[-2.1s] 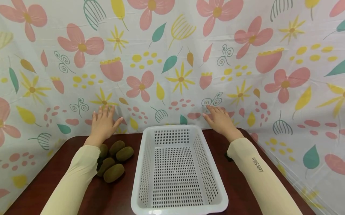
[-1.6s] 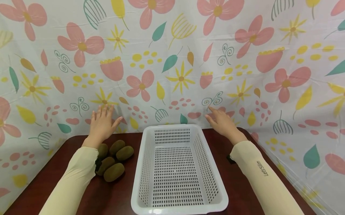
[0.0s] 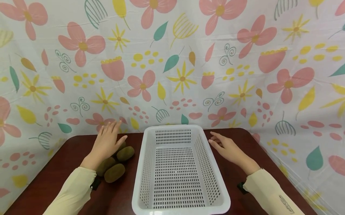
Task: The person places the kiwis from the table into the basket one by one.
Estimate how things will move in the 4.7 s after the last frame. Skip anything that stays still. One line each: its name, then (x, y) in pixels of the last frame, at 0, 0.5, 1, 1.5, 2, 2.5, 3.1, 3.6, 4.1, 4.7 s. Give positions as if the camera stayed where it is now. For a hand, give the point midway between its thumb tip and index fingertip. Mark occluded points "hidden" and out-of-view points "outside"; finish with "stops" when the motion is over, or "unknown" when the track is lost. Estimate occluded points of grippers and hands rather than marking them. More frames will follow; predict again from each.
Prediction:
brown kiwi: (126, 153) (126, 153) (126, 153) (126, 153) (128, 153) (129, 152) (128, 147) (129, 137) (137, 123) (165, 117)
left hand: (129, 129) (128, 138) (132, 147) (135, 151) (134, 152) (135, 154) (135, 147) (135, 136) (144, 120) (171, 114)
right hand: (216, 136) (218, 146) (218, 151) stops

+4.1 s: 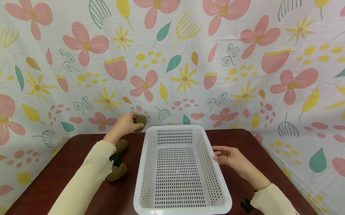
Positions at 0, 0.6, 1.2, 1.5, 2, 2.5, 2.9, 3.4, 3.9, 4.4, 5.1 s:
brown kiwi: (140, 123) (167, 117) (186, 135) (189, 143) (193, 153) (192, 152) stops
left hand: (146, 120) (173, 114) (194, 134) (197, 141) (201, 149) (200, 149) (198, 149) (193, 144) (189, 137) (170, 125) (136, 126)

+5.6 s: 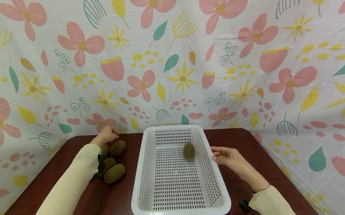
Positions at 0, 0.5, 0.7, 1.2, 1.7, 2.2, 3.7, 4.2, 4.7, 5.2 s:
brown kiwi: (118, 148) (118, 148) (119, 148) (120, 148) (120, 149) (120, 149) (124, 143) (127, 139) (133, 133) (142, 127)
left hand: (123, 135) (122, 144) (124, 143) (125, 145) (126, 146) (127, 146) (129, 140) (132, 134) (138, 128) (148, 124)

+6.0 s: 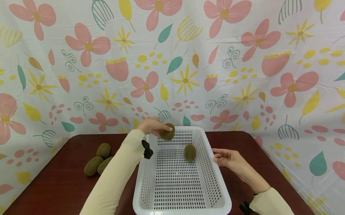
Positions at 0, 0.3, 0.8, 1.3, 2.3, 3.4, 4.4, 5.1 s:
brown kiwi: (168, 132) (173, 138) (174, 146) (174, 151) stops
left hand: (174, 130) (179, 134) (181, 144) (180, 148) (177, 144) (148, 117) (110, 138) (109, 147)

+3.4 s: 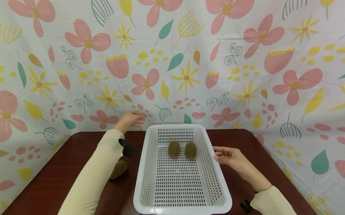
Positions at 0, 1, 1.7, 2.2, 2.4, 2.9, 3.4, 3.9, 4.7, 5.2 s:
brown kiwi: (104, 148) (104, 148) (105, 148) (107, 148) (107, 148) (108, 144) (116, 136) (130, 129) (153, 120) (161, 131)
left hand: (149, 115) (111, 136) (110, 144) (115, 146) (115, 145) (113, 140) (118, 129) (134, 123) (157, 115) (168, 128)

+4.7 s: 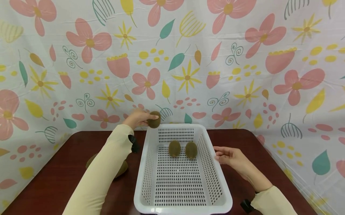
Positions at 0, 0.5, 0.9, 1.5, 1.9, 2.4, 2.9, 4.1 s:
brown kiwi: (154, 119) (162, 130) (162, 139) (163, 146) (165, 148) stops
left hand: (157, 115) (169, 128) (171, 135) (172, 142) (173, 144) (174, 144) (174, 137) (140, 128)

